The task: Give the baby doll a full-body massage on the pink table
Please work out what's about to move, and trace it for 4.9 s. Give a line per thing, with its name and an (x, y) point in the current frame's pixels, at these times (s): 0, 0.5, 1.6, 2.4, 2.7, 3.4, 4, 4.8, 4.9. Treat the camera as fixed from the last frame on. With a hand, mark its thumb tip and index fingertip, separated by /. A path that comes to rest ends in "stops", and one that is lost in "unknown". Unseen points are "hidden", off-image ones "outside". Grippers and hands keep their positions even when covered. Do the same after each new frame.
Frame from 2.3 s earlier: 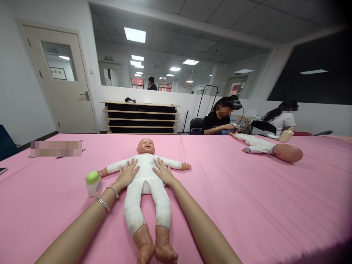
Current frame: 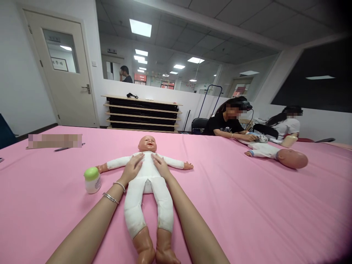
baby doll with white cloth body: (148, 173) (147, 173) (146, 173) (147, 173) (146, 172) (146, 175) (145, 177) (145, 182) (145, 181)
left hand: (140, 161)/(143, 156) (136, 160)/(139, 155) (132, 158)/(131, 150) (139, 161)/(142, 155) (126, 160)/(123, 154) (136, 175)/(132, 163) (139, 183)/(126, 172) (129, 192)/(141, 197) (136, 182)/(138, 169)
right hand: (156, 159)/(153, 154) (158, 163)/(156, 156) (162, 160)/(163, 152) (155, 161)/(153, 155) (169, 162)/(173, 158) (158, 174)/(160, 165) (150, 200)/(154, 176) (167, 194)/(152, 188) (152, 185)/(152, 168)

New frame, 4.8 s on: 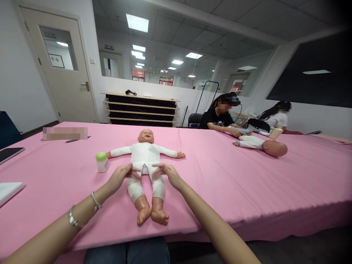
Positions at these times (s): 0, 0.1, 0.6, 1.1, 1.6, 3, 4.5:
left hand: (133, 165)/(142, 172) (138, 160)/(139, 153) (129, 171)/(137, 177) (131, 200)/(140, 194) (132, 212)/(142, 195) unknown
right hand: (161, 166)/(151, 165) (150, 161)/(151, 152) (156, 173)/(148, 178) (161, 202)/(149, 198) (158, 213)/(148, 200) (153, 155)/(154, 152) (171, 152)/(167, 153)

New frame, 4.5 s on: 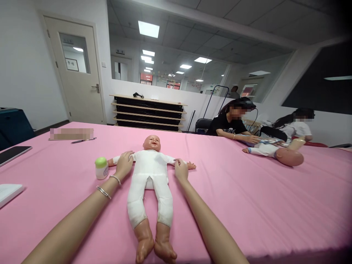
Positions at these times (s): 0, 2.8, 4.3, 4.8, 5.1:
baby doll with white cloth body: (150, 172) (152, 162) (151, 165) (151, 167) (152, 164)
left hand: (131, 156)/(134, 153) (139, 143)/(130, 137) (135, 146)/(131, 139) (140, 139)/(139, 143) (141, 146)/(140, 141)
right hand: (179, 160)/(174, 160) (171, 144)/(177, 139) (174, 147)/(179, 142) (165, 142)/(165, 145) (170, 151)/(172, 143)

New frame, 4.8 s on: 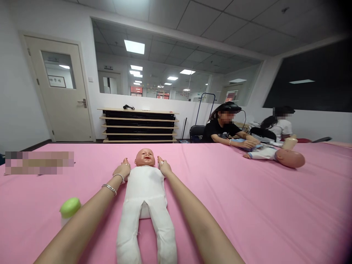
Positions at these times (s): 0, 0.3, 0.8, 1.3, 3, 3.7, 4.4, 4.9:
left hand: (129, 160)/(128, 163) (128, 171)/(127, 164) (117, 206)/(124, 198) unknown
right hand: (159, 160)/(160, 162) (166, 173)/(168, 161) (170, 197)/(162, 189) (163, 157)/(164, 155) unknown

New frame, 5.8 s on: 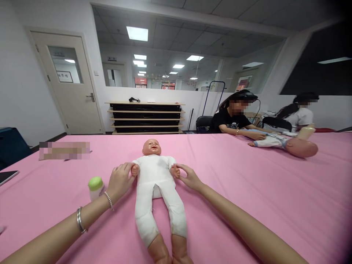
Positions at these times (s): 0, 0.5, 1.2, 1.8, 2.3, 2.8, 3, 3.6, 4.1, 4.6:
left hand: (134, 171)/(136, 167) (130, 184)/(132, 179) (136, 148)/(136, 151) (133, 169)/(131, 163) (132, 189)/(134, 186) (132, 189)/(134, 187) (131, 190)/(133, 187) (134, 146)/(130, 145) (135, 149)/(132, 146) (134, 185)/(134, 185)
right hand: (177, 173)/(173, 163) (180, 179)/(174, 172) (168, 145)/(168, 152) (178, 170)/(179, 160) (183, 183)/(177, 174) (183, 183)/(178, 173) (183, 184)/(178, 174) (168, 141)/(169, 143) (169, 142)/(171, 143) (181, 182)/(177, 172)

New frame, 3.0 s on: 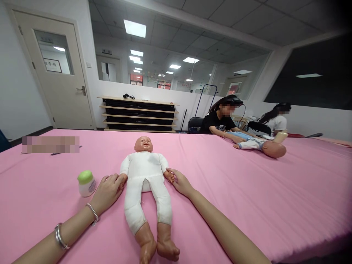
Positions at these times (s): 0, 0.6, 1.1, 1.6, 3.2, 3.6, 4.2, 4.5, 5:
left hand: (122, 184)/(123, 181) (127, 142)/(123, 141) (128, 145)/(125, 142) (125, 179)/(125, 179) (114, 156)/(101, 156) (114, 156)/(95, 159) (132, 154)/(122, 144) (137, 158)/(141, 149) (116, 157)/(100, 160)
right hand: (171, 179)/(167, 170) (161, 139)/(161, 141) (161, 140)/(163, 141) (170, 177)/(167, 168) (180, 155)/(184, 153) (180, 157)/(184, 155) (157, 155)/(161, 146) (151, 157)/(145, 152) (175, 154)/(178, 153)

